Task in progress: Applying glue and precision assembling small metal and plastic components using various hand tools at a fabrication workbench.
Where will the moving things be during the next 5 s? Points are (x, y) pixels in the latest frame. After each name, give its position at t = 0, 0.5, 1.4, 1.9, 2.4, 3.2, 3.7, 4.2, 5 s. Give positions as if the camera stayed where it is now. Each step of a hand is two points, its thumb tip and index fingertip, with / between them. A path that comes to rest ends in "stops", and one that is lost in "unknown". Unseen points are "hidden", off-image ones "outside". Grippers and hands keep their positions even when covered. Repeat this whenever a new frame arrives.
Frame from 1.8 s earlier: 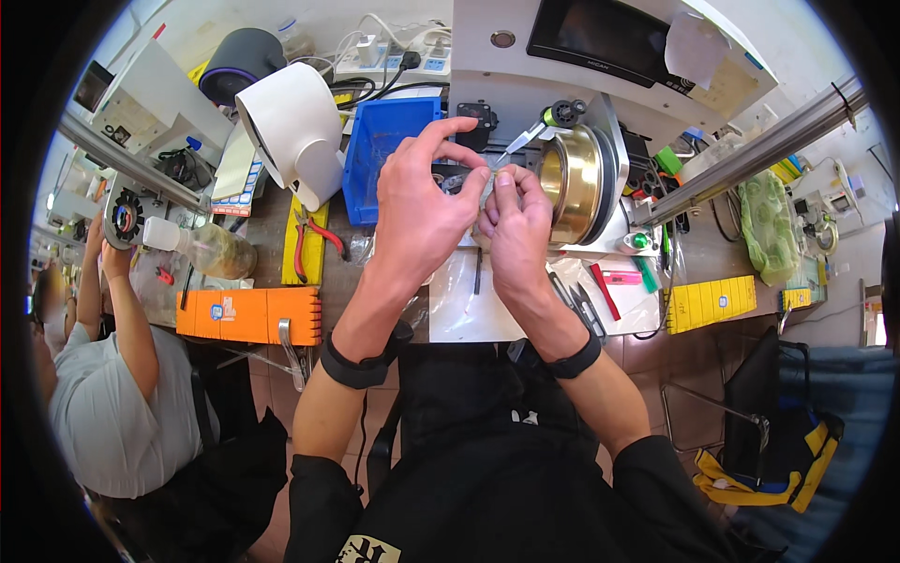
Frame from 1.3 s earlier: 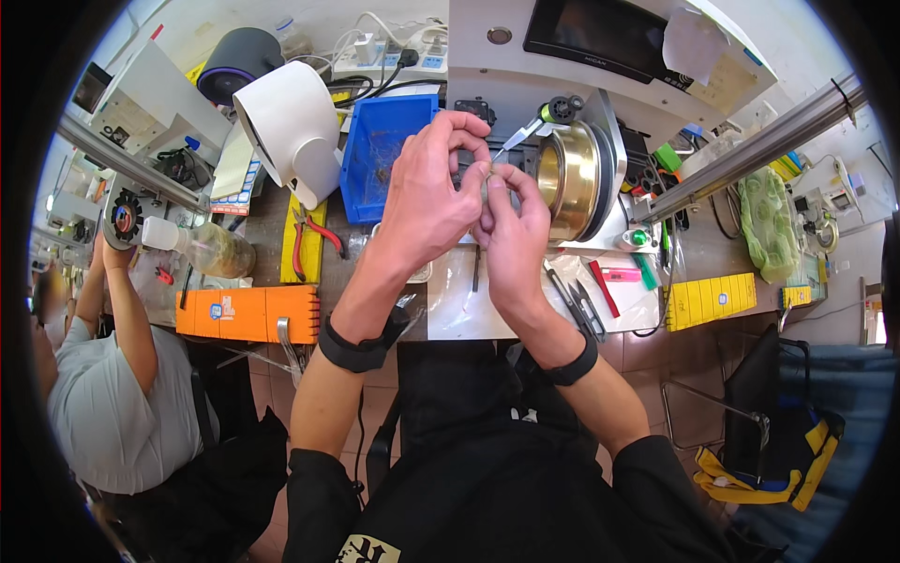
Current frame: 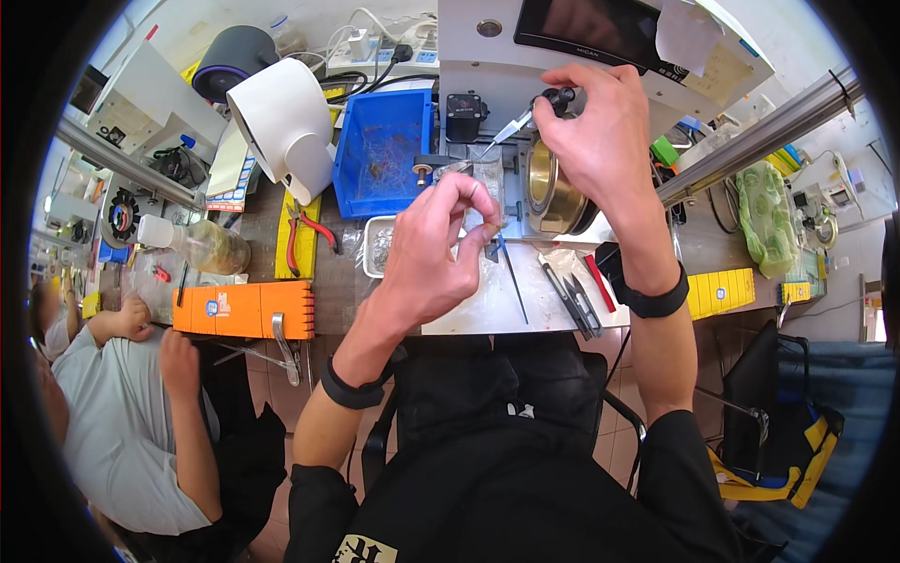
white glue bottle with blue nozzle: hidden hidden hidden hidden (689, 280) (609, 254) stops
tiny metal component with thread: (501, 225) (493, 235) (479, 235) (475, 237) (492, 240) stops
left hand: (484, 232)/(481, 210) (482, 237)/(460, 222) (469, 236)/(444, 229) (463, 240)/(436, 234) (476, 248)/(446, 240) (481, 253)/(440, 243) stops
right hand: (548, 102)/(552, 79) (721, 183)/(727, 161) (741, 117)/(742, 118) (797, 145)/(793, 144) (722, 282)/(683, 258) (634, 257)/(597, 231) (635, 251)/(595, 232) (630, 249)/(593, 231) (626, 248)/(593, 227)

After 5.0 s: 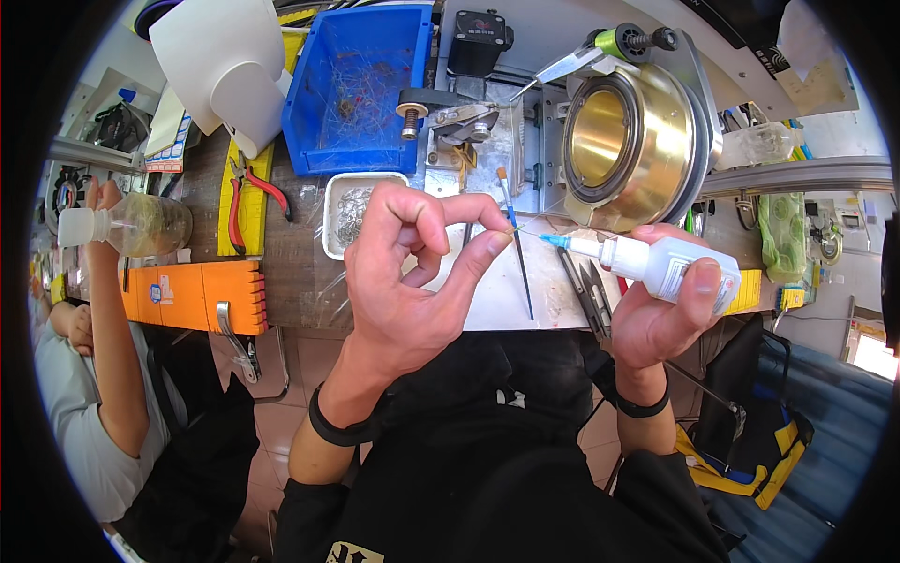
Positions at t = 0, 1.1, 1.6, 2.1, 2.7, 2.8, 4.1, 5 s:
white glue bottle with blue nozzle: (668, 270) (672, 270) (667, 270) (667, 273) (739, 300) (754, 298) hidden hidden
long dark metal snips: (581, 291) (581, 291) (581, 291) (581, 291) (581, 291) (581, 291) (581, 291) (583, 328)
left hand: (491, 241)/(435, 236) (491, 240)/(434, 238) (492, 240)/(434, 237) (494, 242)/(433, 238) (492, 228)/(429, 229) (490, 230)/(427, 230) (472, 225)/(415, 220) (478, 229)/(421, 226)
right hand: (700, 276)/(655, 230) (698, 268)/(656, 236) (711, 277)/(655, 232) (702, 278)/(652, 232) (779, 292)/(754, 292) (790, 294)/(767, 293) (795, 200)/(790, 199) (591, 334)/(583, 321)

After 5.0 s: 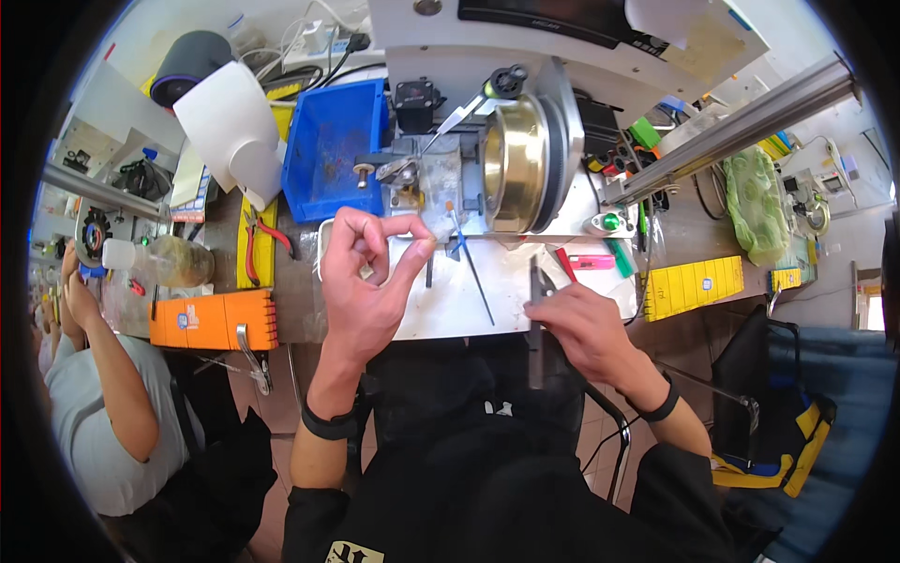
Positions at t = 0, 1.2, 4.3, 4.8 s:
long dark metal snips: (536, 324) (505, 294) (510, 302) (507, 306)
right hand: (547, 330)/(534, 317) (502, 289)/(487, 260) (498, 296)/(483, 265) (496, 300)/(477, 271)

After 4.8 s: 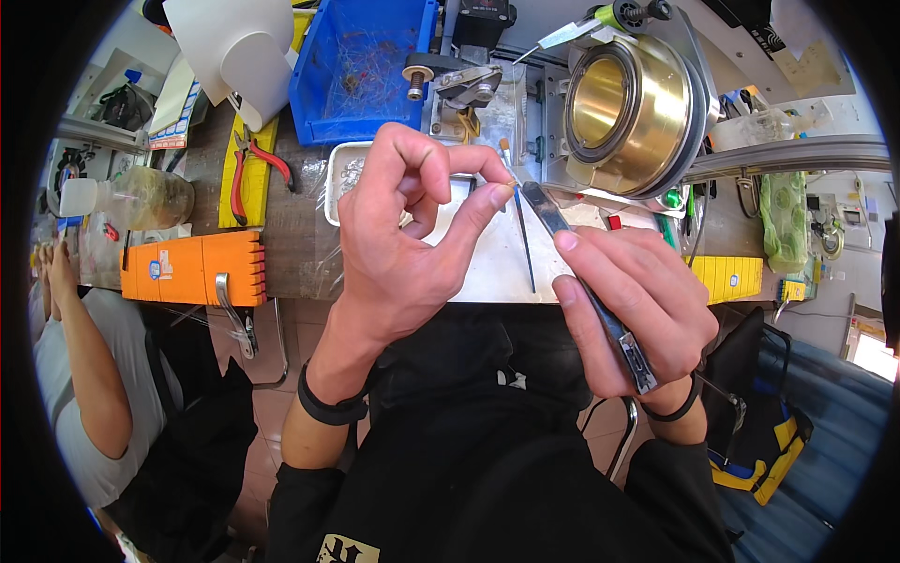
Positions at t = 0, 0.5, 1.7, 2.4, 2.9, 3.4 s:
long dark metal snips: (588, 284) (587, 286) (583, 260) stops
tiny metal component with thread: hidden (514, 187) (532, 105) hidden hidden hidden
right hand: (577, 275)/(572, 237) (576, 278)/(573, 240) (655, 208)/(657, 188) (618, 144)/(611, 122) (819, 269)/(809, 250) (827, 301)/(820, 283)

